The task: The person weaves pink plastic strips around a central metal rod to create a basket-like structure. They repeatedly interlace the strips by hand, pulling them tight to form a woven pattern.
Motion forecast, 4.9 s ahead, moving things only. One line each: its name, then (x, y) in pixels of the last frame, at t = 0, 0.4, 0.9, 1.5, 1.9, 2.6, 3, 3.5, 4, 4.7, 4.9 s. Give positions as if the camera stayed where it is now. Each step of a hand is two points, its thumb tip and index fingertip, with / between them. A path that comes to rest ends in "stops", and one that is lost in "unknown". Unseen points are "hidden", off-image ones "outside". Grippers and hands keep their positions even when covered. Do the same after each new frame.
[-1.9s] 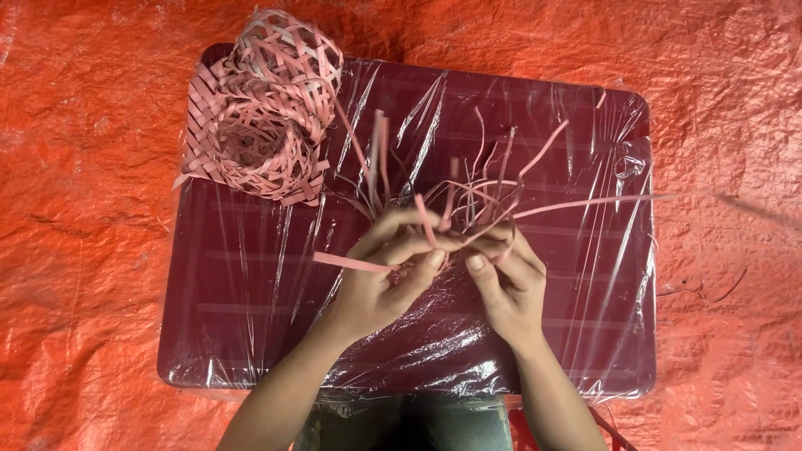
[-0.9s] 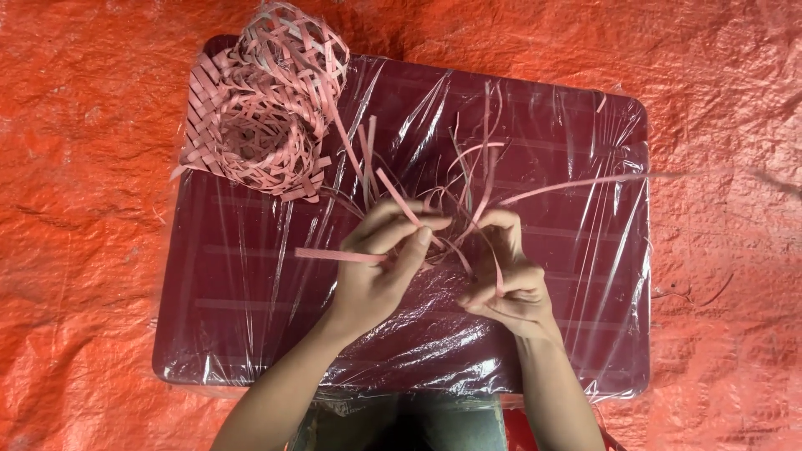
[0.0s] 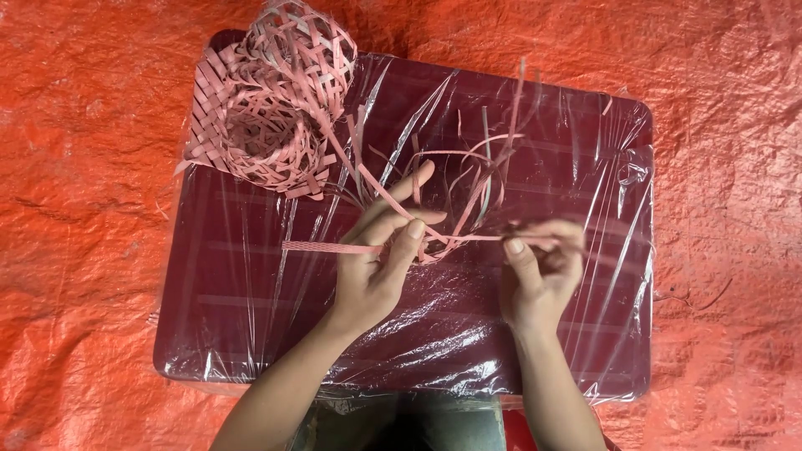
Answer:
partly woven pink strip basket: (441, 225) (443, 228) (448, 231) (459, 237) (468, 248) (476, 238) (471, 235) (466, 230) (464, 234) (461, 226) (458, 225)
left hand: (419, 227)/(442, 221) (420, 223)/(440, 227) (431, 233)/(450, 237) (468, 261)/(484, 243) (478, 288)/(486, 281) (465, 260)/(485, 240) (457, 247)/(483, 253) (468, 267)/(477, 224) (461, 263)/(491, 264) (473, 265)/(471, 218) (478, 276)/(470, 238)
right hand: (512, 233)/(536, 218) (543, 233)/(585, 244) (467, 285)/(482, 301) (460, 271)/(495, 225) (483, 258)/(518, 219) (509, 253)/(516, 236) (479, 268)/(493, 240) (491, 248)/(489, 241) (488, 245)/(490, 225) (485, 245)/(489, 232) (475, 251)/(477, 238)

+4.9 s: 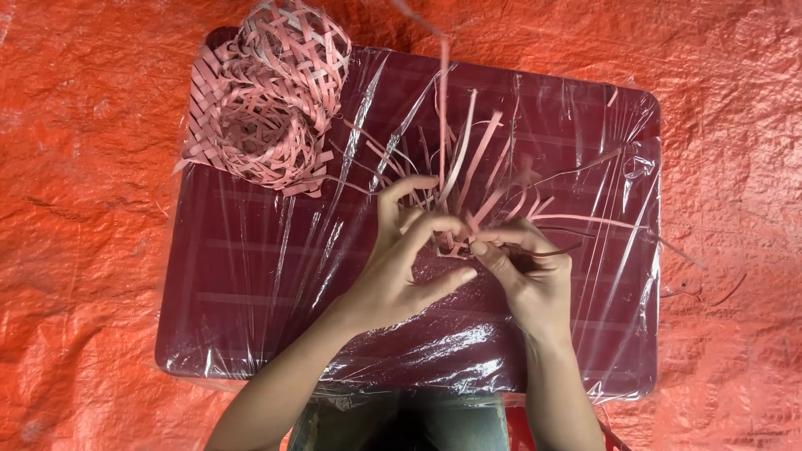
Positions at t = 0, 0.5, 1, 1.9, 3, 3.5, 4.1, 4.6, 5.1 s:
left hand: (473, 274)/(464, 236) (451, 239)/(478, 216) (466, 259)/(476, 215) (467, 247)/(477, 234) (459, 244)/(468, 224) (432, 239)/(487, 229) (457, 246)/(478, 223) (465, 253)/(476, 230) (456, 259)/(492, 250)
right hand: (470, 248)/(472, 235) (474, 253)/(473, 237) (479, 241)/(481, 238) (504, 221)/(499, 239) (510, 235)/(506, 222) (487, 244)/(485, 230) (517, 247)/(503, 236) (496, 250)/(510, 229) (484, 256)/(481, 253)

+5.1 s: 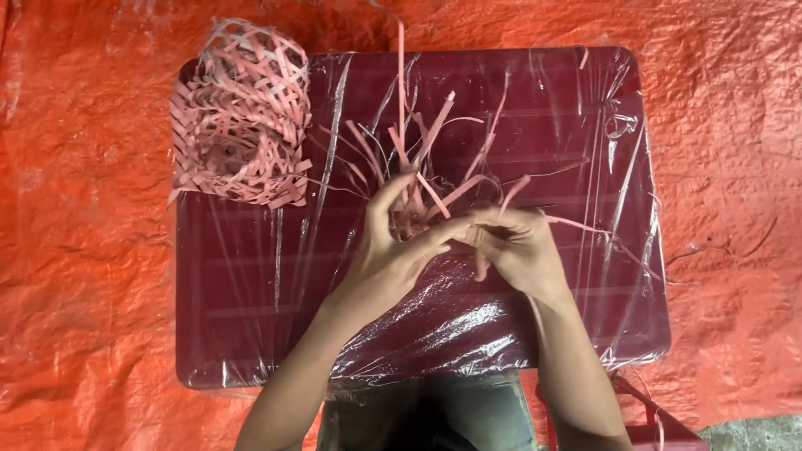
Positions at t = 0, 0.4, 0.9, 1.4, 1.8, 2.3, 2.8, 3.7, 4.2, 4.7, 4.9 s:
left hand: (440, 244)/(465, 229) (431, 232)/(414, 197) (429, 235)/(411, 198) (437, 222)/(401, 198) (421, 220)/(439, 196) (408, 236)/(453, 230) (413, 224)/(443, 222) (420, 213)/(432, 206) (434, 216)/(426, 209) (417, 214)/(421, 212) (435, 231)/(445, 231)
right hand: (460, 237)/(456, 234) (464, 244)/(475, 237) (485, 216)/(488, 219) (445, 212)/(454, 225) (447, 207)/(456, 241) (447, 211)/(481, 207) (438, 223)/(434, 208) (440, 216)/(444, 192) (454, 204)/(462, 190) (448, 213)/(440, 208) (452, 212)/(459, 203)

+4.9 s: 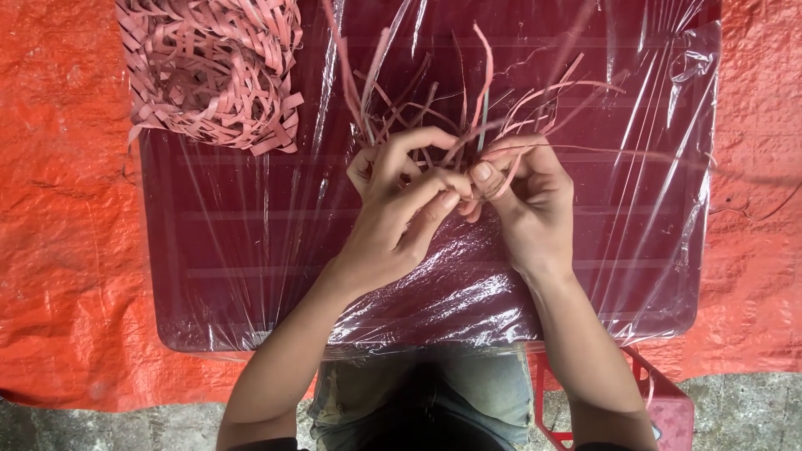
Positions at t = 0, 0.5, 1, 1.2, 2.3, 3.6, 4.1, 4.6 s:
partly woven pink strip basket: (445, 163) (433, 163) (436, 163) (433, 161) (440, 172) (461, 166) (444, 172) (438, 177)
left hand: (456, 197)/(465, 195) (442, 178)/(432, 166) (431, 171)/(443, 149) (427, 179)/(443, 155) (441, 206)/(455, 150) (439, 188)/(473, 163) (445, 201)/(436, 186) (463, 202)/(450, 154)
right hand: (478, 172)/(487, 160) (469, 196)/(455, 160) (489, 161)/(487, 146) (584, 146)/(672, 146) (452, 195)/(458, 191) (498, 162)/(503, 162) (449, 198)/(455, 184) (445, 207)/(456, 184)

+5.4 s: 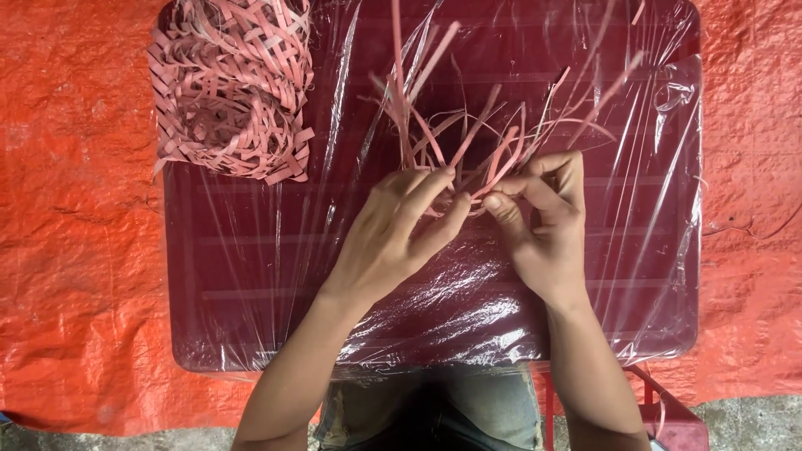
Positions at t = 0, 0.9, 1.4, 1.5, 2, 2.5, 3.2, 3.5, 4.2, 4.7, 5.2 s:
partly woven pink strip basket: (461, 185) (448, 184) (449, 182) (449, 182) (449, 201) (445, 210) (453, 214) (447, 213) (453, 207) (445, 202) (449, 200)
left hand: (441, 208)/(466, 193) (441, 215)/(444, 172) (441, 217)/(432, 167) (443, 215)/(439, 167) (462, 225)/(479, 195) (450, 217)/(455, 201) (445, 214)/(455, 215) (443, 214)/(447, 218) (461, 227)/(448, 221) (441, 215)/(449, 204) (431, 202)/(436, 202)
right hand: (486, 199)/(493, 189) (494, 210)/(508, 193) (498, 202)/(497, 188) (488, 201)/(488, 195) (475, 204)/(473, 210) (468, 219)/(468, 227) (466, 214)/(475, 207) (475, 206)/(464, 201) (464, 218)/(467, 210) (491, 209)/(482, 206) (473, 227)/(490, 191)

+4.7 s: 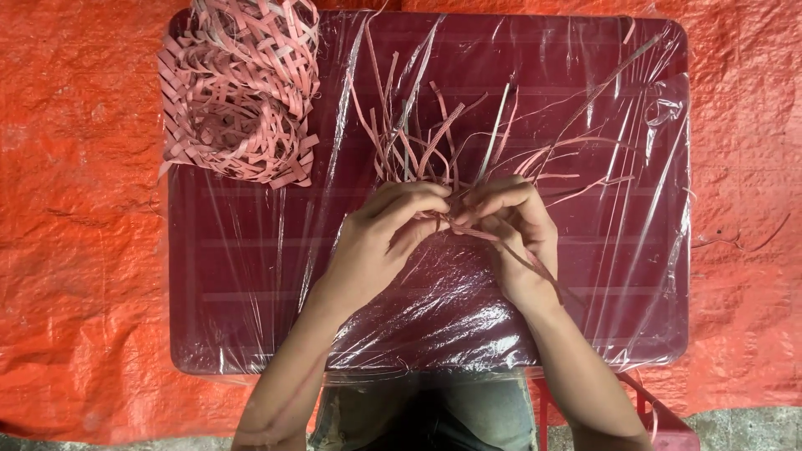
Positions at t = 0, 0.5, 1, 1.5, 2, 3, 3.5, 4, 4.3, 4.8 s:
partly woven pink strip basket: (445, 207) (449, 205) (444, 209) (448, 208) (448, 209) (451, 211) (452, 211) (464, 216) (487, 212) (468, 183)
left hand: (441, 218)/(449, 209) (432, 207)/(436, 207) (442, 227)/(446, 207) (428, 217)/(440, 213) (434, 211)/(435, 210) (446, 225)/(447, 203) (441, 226)/(434, 200) (440, 250)/(423, 185) (462, 240)/(459, 198) (442, 218)/(403, 154)
right hand: (489, 213)/(481, 211) (472, 231)/(488, 196) (466, 206)/(466, 192) (478, 220)/(468, 233) (471, 228)/(477, 233) (460, 220)/(465, 225) (447, 234)/(459, 235) (481, 222)/(484, 219) (510, 224)/(511, 220) (499, 216)/(499, 221)

